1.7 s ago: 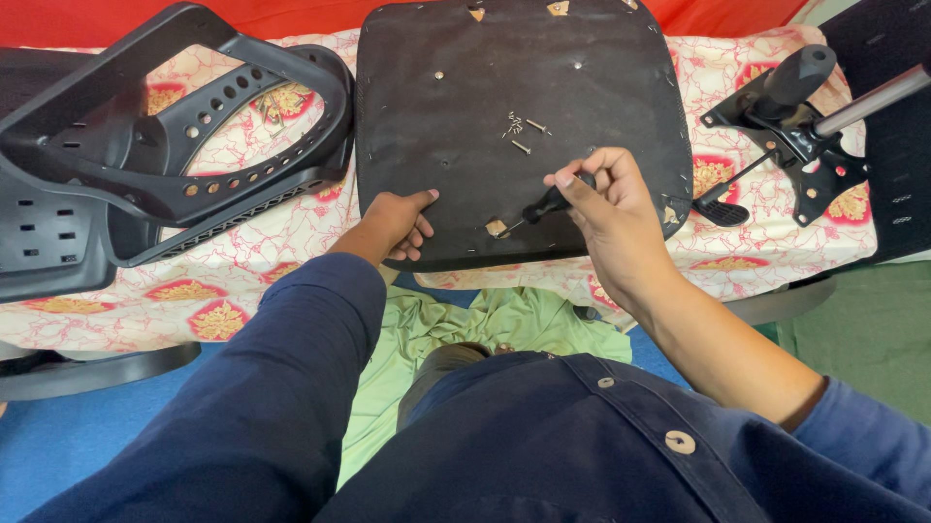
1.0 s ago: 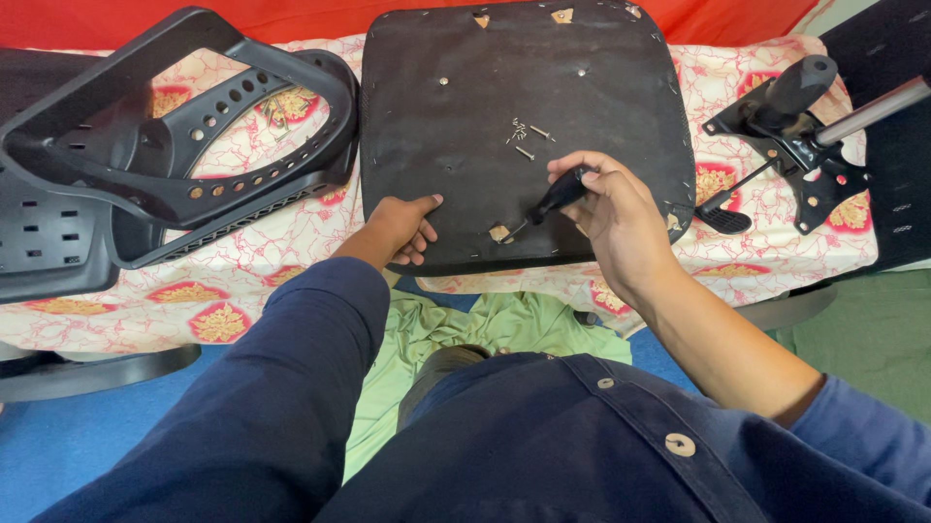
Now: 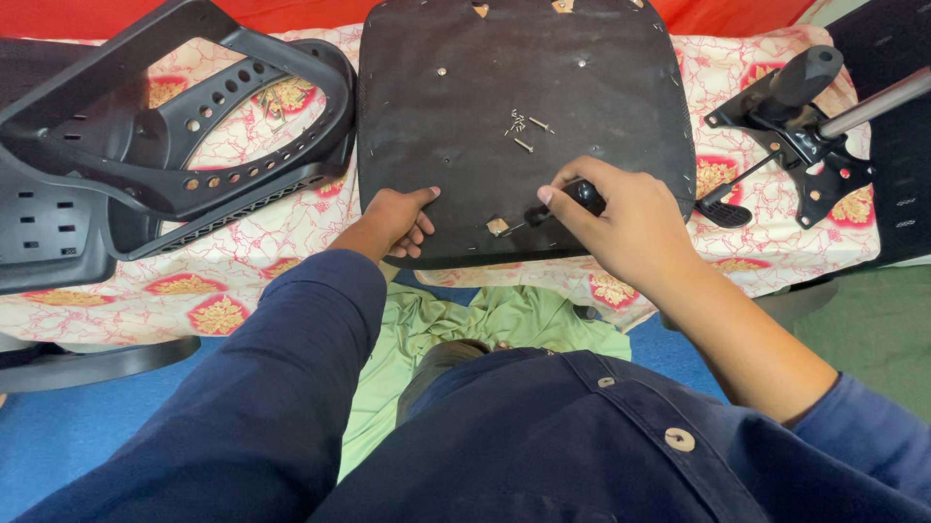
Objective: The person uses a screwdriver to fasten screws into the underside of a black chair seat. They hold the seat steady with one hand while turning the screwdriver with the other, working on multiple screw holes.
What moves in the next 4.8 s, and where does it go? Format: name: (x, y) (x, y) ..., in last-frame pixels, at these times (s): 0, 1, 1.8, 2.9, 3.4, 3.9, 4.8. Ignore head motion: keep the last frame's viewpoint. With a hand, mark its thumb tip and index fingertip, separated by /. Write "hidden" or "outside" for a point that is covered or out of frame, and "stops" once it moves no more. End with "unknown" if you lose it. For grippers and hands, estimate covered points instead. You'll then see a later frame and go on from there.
black-handled screwdriver: (554, 208) (550, 245) (538, 240) (534, 217) (539, 209) stops
right hand: (554, 200)/(563, 191) (555, 267)/(554, 231) (531, 260)/(540, 221) (524, 235)/(533, 196) (536, 228)/(549, 184) (531, 221)/(547, 184) (520, 214)/(542, 194)

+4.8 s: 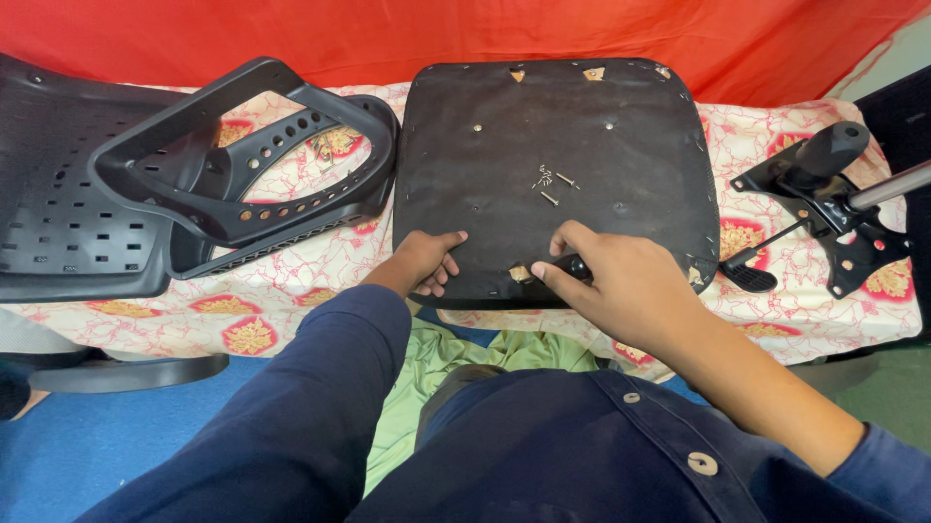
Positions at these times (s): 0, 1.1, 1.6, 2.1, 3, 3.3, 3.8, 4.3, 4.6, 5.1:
left hand: (463, 234)/(452, 272) (461, 235)/(451, 272) (470, 231)/(439, 263) (438, 204)/(428, 256) (470, 281)/(424, 208) (470, 281)/(424, 208) (465, 309)/(425, 212) stops
right hand: (542, 274)/(564, 257) (548, 281)/(563, 248) (548, 274)/(563, 257) (543, 279)/(547, 243) (550, 274)/(561, 252) (545, 268)/(565, 234) (542, 269)/(558, 241) (549, 272)/(560, 234) (545, 273)/(556, 256) (545, 274)/(560, 264)

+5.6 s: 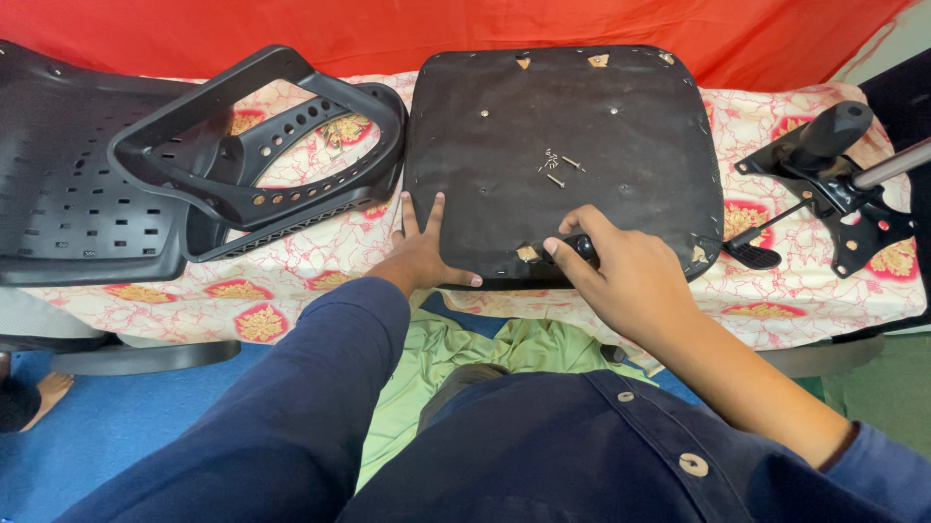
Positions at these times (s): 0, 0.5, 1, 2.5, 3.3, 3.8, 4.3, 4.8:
black-handled screwdriver: (570, 247) (567, 243) (571, 245) (571, 255) (567, 239) (560, 254) (555, 258) (543, 261)
silver screw: hidden hidden hidden hidden (509, 228) (489, 225) (487, 226) (499, 239)
left hand: (479, 290)/(438, 192) (478, 290)/(438, 192) (479, 291)/(438, 194) (481, 288)/(440, 192) (481, 287)/(442, 194) (478, 288)/(440, 196) (488, 291)/(479, 230) (525, 269)/(537, 260)
right hand: (555, 251)/(574, 236) (558, 250)/(563, 240) (555, 247)/(566, 238) (561, 270)/(566, 240) (560, 252)/(574, 214) (552, 270)/(572, 234) (561, 283)/(566, 246) (577, 293)/(554, 266)

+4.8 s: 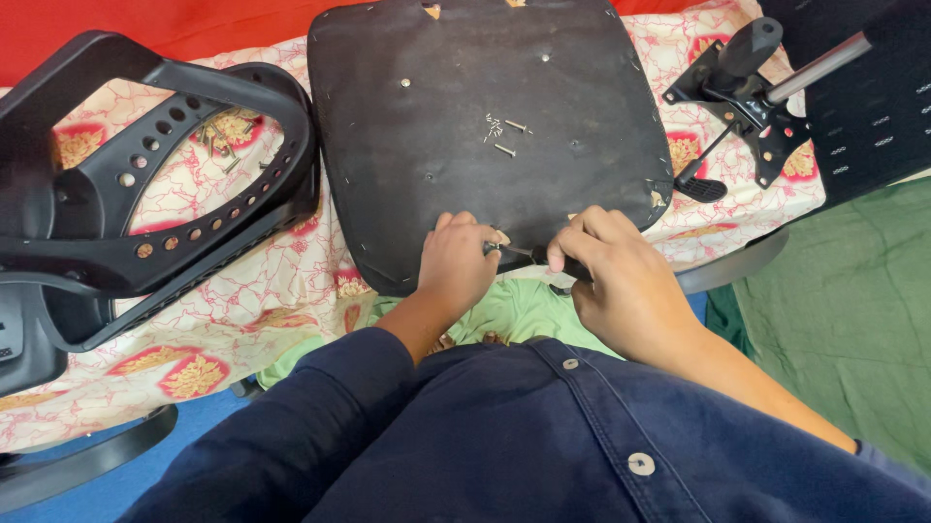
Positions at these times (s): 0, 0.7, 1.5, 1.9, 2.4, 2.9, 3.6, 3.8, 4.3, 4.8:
black-handled screwdriver: (544, 257) (557, 252) (563, 216) (622, 214) (680, 189) (659, 184) (654, 184) (652, 181) stops
silver screw: (493, 245) (506, 241) (504, 192) (513, 148) (516, 137) stops
left hand: (495, 256)/(505, 242) (497, 247)/(508, 241) (505, 218)/(514, 185) (513, 192)/(519, 157) (521, 244)/(516, 195) (495, 286)/(509, 204) stops
right hand: (587, 284)/(561, 263) (595, 282)/(577, 269) (594, 261)/(586, 247) (631, 233)/(638, 205) (678, 208)/(693, 165) (660, 199)/(669, 158) (643, 201)/(666, 165) (640, 177)/(669, 165) (646, 166)/(676, 158) (638, 153)/(676, 161)

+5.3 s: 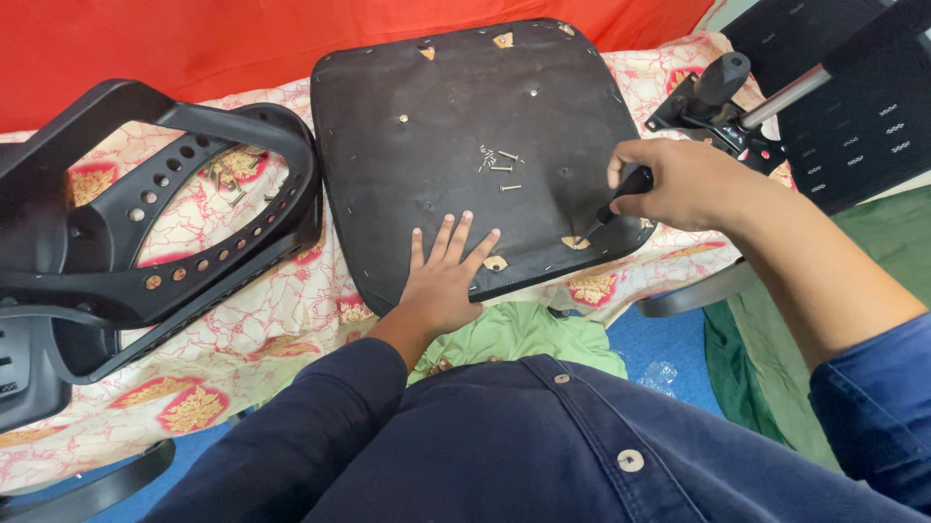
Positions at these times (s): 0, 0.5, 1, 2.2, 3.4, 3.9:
black-handled screwdriver: (618, 199) (624, 195) (627, 197) (636, 193) (643, 207) (635, 193)
silver screw: (580, 241) (581, 241) (577, 244) (604, 241) stops
left hand: (482, 311)/(496, 232) (481, 312)/(496, 231) (460, 236)/(439, 247) (427, 224)/(416, 259) stops
right hand: (620, 215)/(626, 189) (622, 195)/(645, 156) (622, 189)/(645, 173) (641, 199)/(641, 166) (666, 157)/(650, 174) (652, 155)/(633, 166)

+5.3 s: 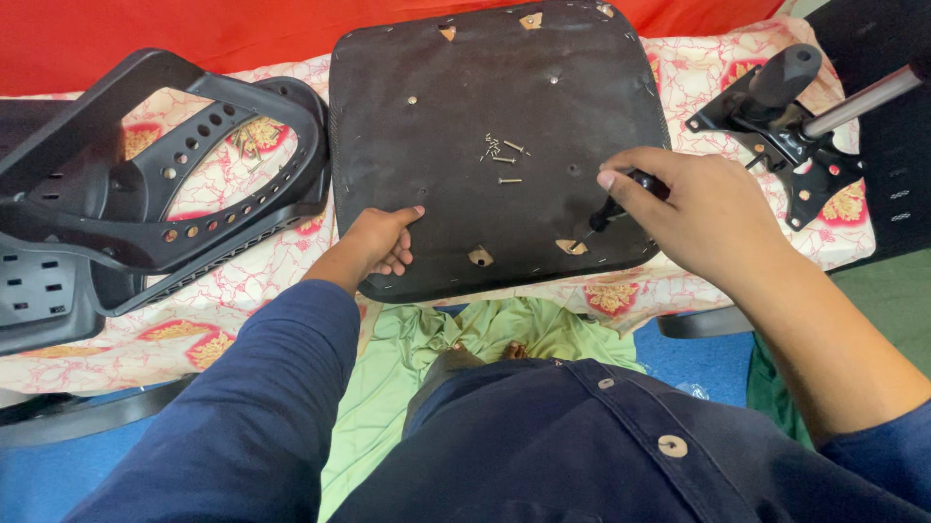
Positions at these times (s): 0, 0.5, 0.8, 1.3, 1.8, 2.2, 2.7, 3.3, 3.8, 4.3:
black-handled screwdriver: (612, 208) (611, 205) (610, 202) (603, 207) (616, 215) (616, 212) (612, 223) (597, 233) stops
silver screw: (576, 245) (570, 245) (571, 248) (565, 248) (561, 248) (564, 246) (560, 253) (543, 260) stops
left hand: (419, 209)/(405, 243) (414, 209)/(401, 243) (414, 211)/(401, 244) (415, 209)/(402, 243) (418, 206)/(406, 240) (418, 205)/(406, 239) (419, 214)/(407, 248) (413, 231)/(401, 263) (385, 243)/(381, 258) (379, 273)/(333, 260)
right hand: (612, 187)/(613, 171) (617, 189)/(616, 168) (614, 189)/(622, 185) (607, 190)/(605, 186) (612, 216)/(621, 180) (616, 211)/(634, 181) (607, 236)/(629, 196) (593, 254)/(625, 209) (600, 228)/(638, 198) (590, 220)/(624, 215)

